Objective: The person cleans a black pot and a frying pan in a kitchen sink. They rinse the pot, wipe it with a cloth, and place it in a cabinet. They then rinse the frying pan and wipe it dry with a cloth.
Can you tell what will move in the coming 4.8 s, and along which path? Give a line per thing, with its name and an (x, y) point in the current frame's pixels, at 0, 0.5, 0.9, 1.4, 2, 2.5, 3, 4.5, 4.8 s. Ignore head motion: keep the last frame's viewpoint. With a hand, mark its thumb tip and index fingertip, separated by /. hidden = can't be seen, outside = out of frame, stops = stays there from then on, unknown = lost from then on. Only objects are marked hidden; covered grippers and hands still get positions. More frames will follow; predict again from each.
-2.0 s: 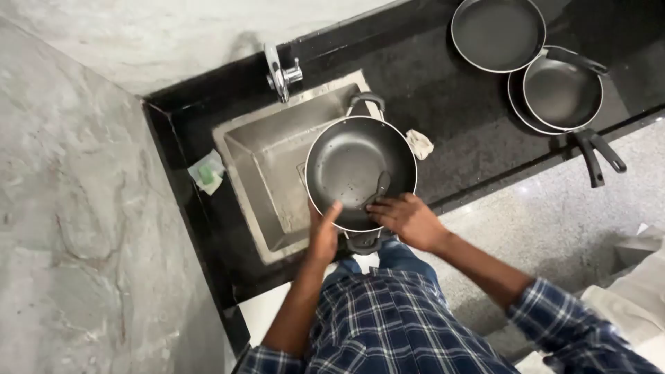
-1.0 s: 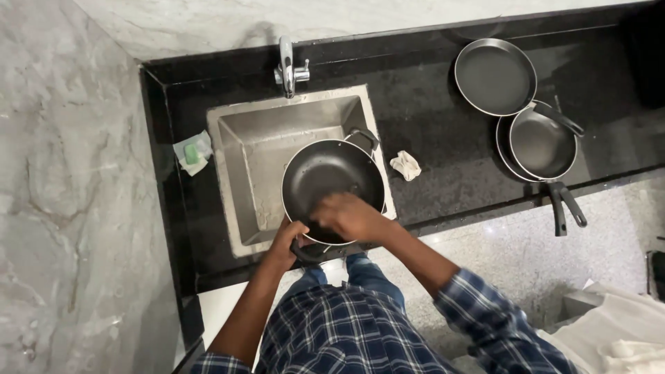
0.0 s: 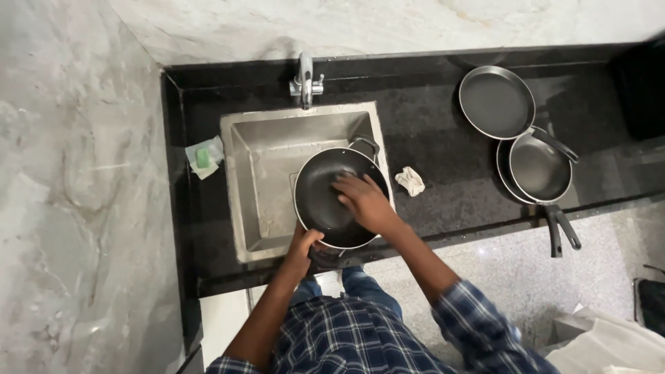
black two-handled pot: (342, 198) (351, 199) (359, 201) (353, 196) (338, 181) (341, 188) (335, 188) (417, 210) (424, 209)
small white cloth: (409, 181) (409, 181) (409, 181) (409, 181) (409, 181) (409, 181) (409, 181) hidden (463, 193)
left hand: (318, 233)/(317, 210) (323, 232)/(314, 200) (320, 207)/(308, 185) (311, 203)/(302, 182) (303, 205)/(292, 172) (284, 174)/(295, 174) (296, 180)/(295, 189) (413, 248)/(417, 227) (424, 234)/(426, 218)
right hand: (341, 203)/(336, 183) (376, 217)/(376, 204) (391, 220)/(391, 209) (385, 211)/(392, 193) (354, 234)/(366, 216) (392, 208)/(380, 201) (388, 187)/(390, 177) (427, 189)/(409, 186) (454, 202)/(456, 182)

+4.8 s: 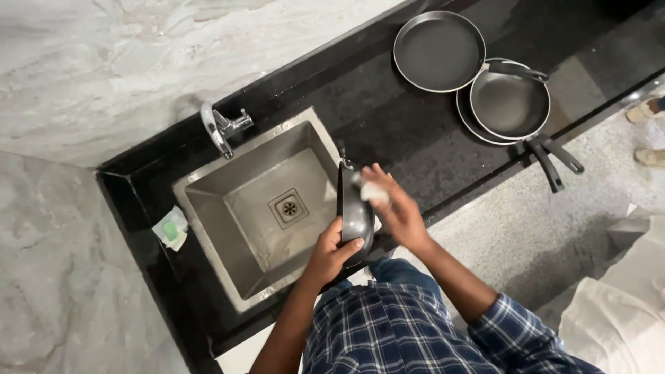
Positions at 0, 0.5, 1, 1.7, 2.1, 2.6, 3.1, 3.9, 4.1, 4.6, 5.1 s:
black two-handled pot: (355, 213) (373, 199) (383, 183) (360, 193) (362, 193) (337, 199) (312, 202) (343, 199) (358, 190) (329, 211) (334, 213)
small white cloth: (372, 192) (381, 153) (377, 154) (372, 156) (380, 165) (375, 157) (316, 209) (339, 232) (345, 237) (360, 251) (326, 207)
left hand: (361, 240)/(362, 220) (375, 221)/(374, 201) (387, 223)/(383, 198) (336, 195)/(344, 214) (330, 203)/(339, 222) (293, 212)/(301, 206) (262, 211)/(274, 204) (275, 214)/(295, 198) (293, 208)/(318, 204) (291, 228)/(292, 210) (297, 248)/(290, 209)
right hand: (373, 201)/(367, 180) (388, 163)/(375, 154) (407, 150)/(378, 161) (386, 168)/(374, 144) (390, 168)/(376, 155) (382, 150)/(369, 150) (334, 226)/(312, 221) (416, 180)/(384, 178) (438, 167)/(411, 162) (357, 276)/(347, 248) (336, 219)/(324, 193)

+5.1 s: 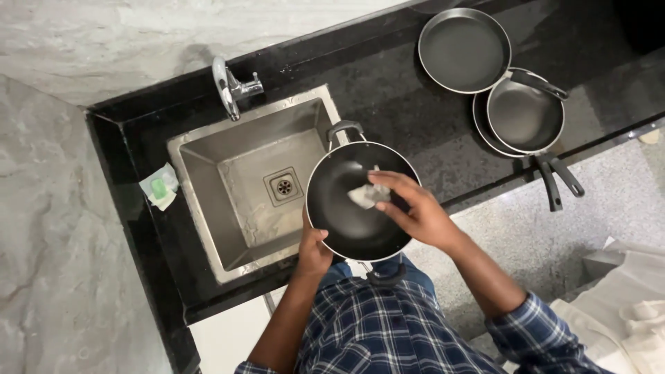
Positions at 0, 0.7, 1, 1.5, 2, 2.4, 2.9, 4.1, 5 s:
black two-handled pot: (364, 202) (368, 210) (351, 204) (367, 195) (373, 210) (374, 210) (375, 212) (373, 201) (447, 202)
small white cloth: (369, 193) (358, 173) (372, 210) (369, 232) (377, 195) (359, 225) (352, 174) (355, 242) (497, 187)
left hand: (323, 232)/(317, 191) (333, 243)/(319, 196) (318, 238)/(303, 196) (327, 230)/(316, 187) (335, 241)/(326, 196) (335, 243)/(324, 196) (335, 246)/(323, 197) (337, 227)/(323, 188) (411, 227)/(396, 196)
right hand: (377, 207)/(370, 178) (371, 186)/(357, 170) (389, 212)/(392, 210) (375, 242)/(374, 226) (389, 198)/(391, 186) (367, 239)/(361, 213) (363, 185)/(356, 167) (373, 251)/(360, 236) (521, 187)/(512, 175)

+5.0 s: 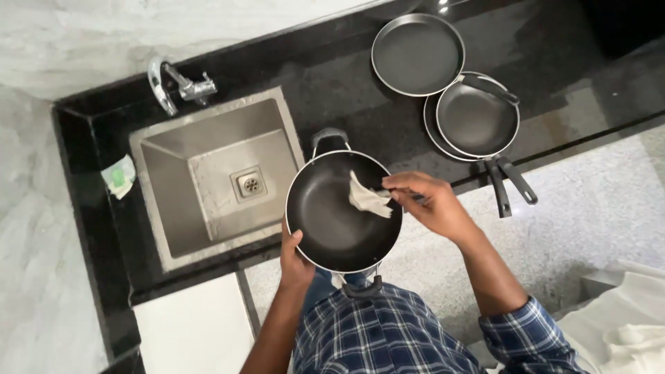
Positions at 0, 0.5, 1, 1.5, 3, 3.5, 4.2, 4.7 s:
black two-handled pot: (344, 211) (377, 205) (366, 191) (366, 195) (382, 200) (374, 223) (316, 190) (370, 184)
small white cloth: (369, 197) (385, 176) (444, 200) (429, 211) (391, 274) (382, 225) (374, 180) hidden
left hand: (299, 234)/(297, 202) (333, 226)/(327, 197) (326, 225)/(319, 184) (330, 207)/(316, 187) (380, 248)/(385, 227) (355, 237)/(354, 210) (292, 224)/(276, 199) (334, 210)/(318, 181)
right hand: (395, 199)/(381, 186) (383, 220)/(369, 199) (446, 208)/(444, 192) (419, 212)/(428, 184) (400, 281)/(400, 283) (396, 194)/(380, 194) (400, 176)/(390, 166) (395, 224)/(392, 217)

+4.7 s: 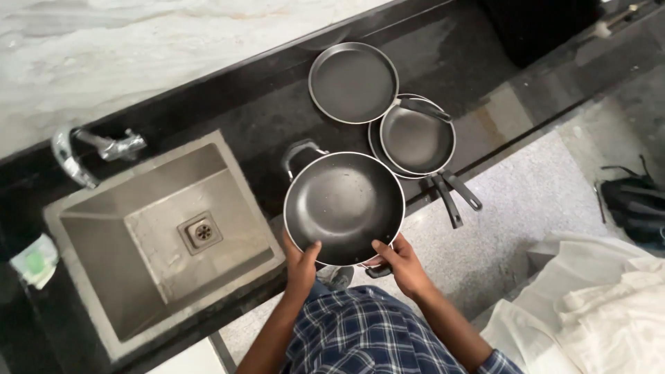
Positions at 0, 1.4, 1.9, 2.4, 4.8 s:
black two-handled pot: (344, 209) (377, 178) (379, 161) (390, 169) (413, 227)
left hand: (315, 244)/(292, 218) (352, 194)/(342, 180) (364, 192)/(346, 169) (388, 204)/(364, 181) (436, 265)/(401, 246)
right hand: (378, 243)/(373, 236) (461, 247)/(453, 239) (455, 207)/(445, 207) (477, 155)/(458, 157) (453, 177)/(452, 179)

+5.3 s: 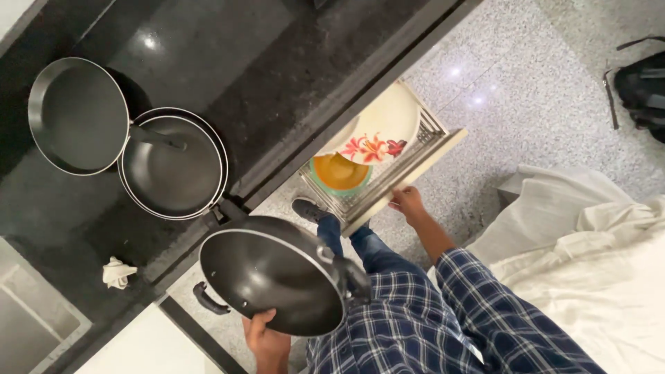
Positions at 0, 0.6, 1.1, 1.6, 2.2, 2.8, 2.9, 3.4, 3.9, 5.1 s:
black two-handled pot: (273, 276) (296, 266) (334, 279) (326, 276) (331, 278) (316, 304) (320, 307) (322, 286) (366, 230) (383, 160)
cream-fronted drawer with plates: (393, 169) (392, 176) (360, 146) hidden hidden hidden hidden hidden hidden hidden
cream-fronted wire rack drawer: hidden hidden hidden hidden hidden hidden hidden (391, 178) (419, 153) (419, 153)
left hand: (272, 310)/(256, 292) (284, 302)/(268, 271) (303, 307)/(296, 283) (307, 306)/(299, 284) (309, 295)/(302, 274) (297, 326)/(291, 299) (297, 325)/(288, 301) (300, 305)/(291, 286) (340, 235)/(336, 228) (388, 139)/(404, 118)
right hand: (395, 189)/(396, 190) (387, 204)/(387, 193) (358, 171)/(356, 157) (349, 168)/(344, 154) (367, 162)/(365, 153) (370, 166)/(372, 162) (371, 168)/(373, 164) (392, 200)/(396, 204) (403, 241)/(414, 218) (372, 172)/(375, 164)

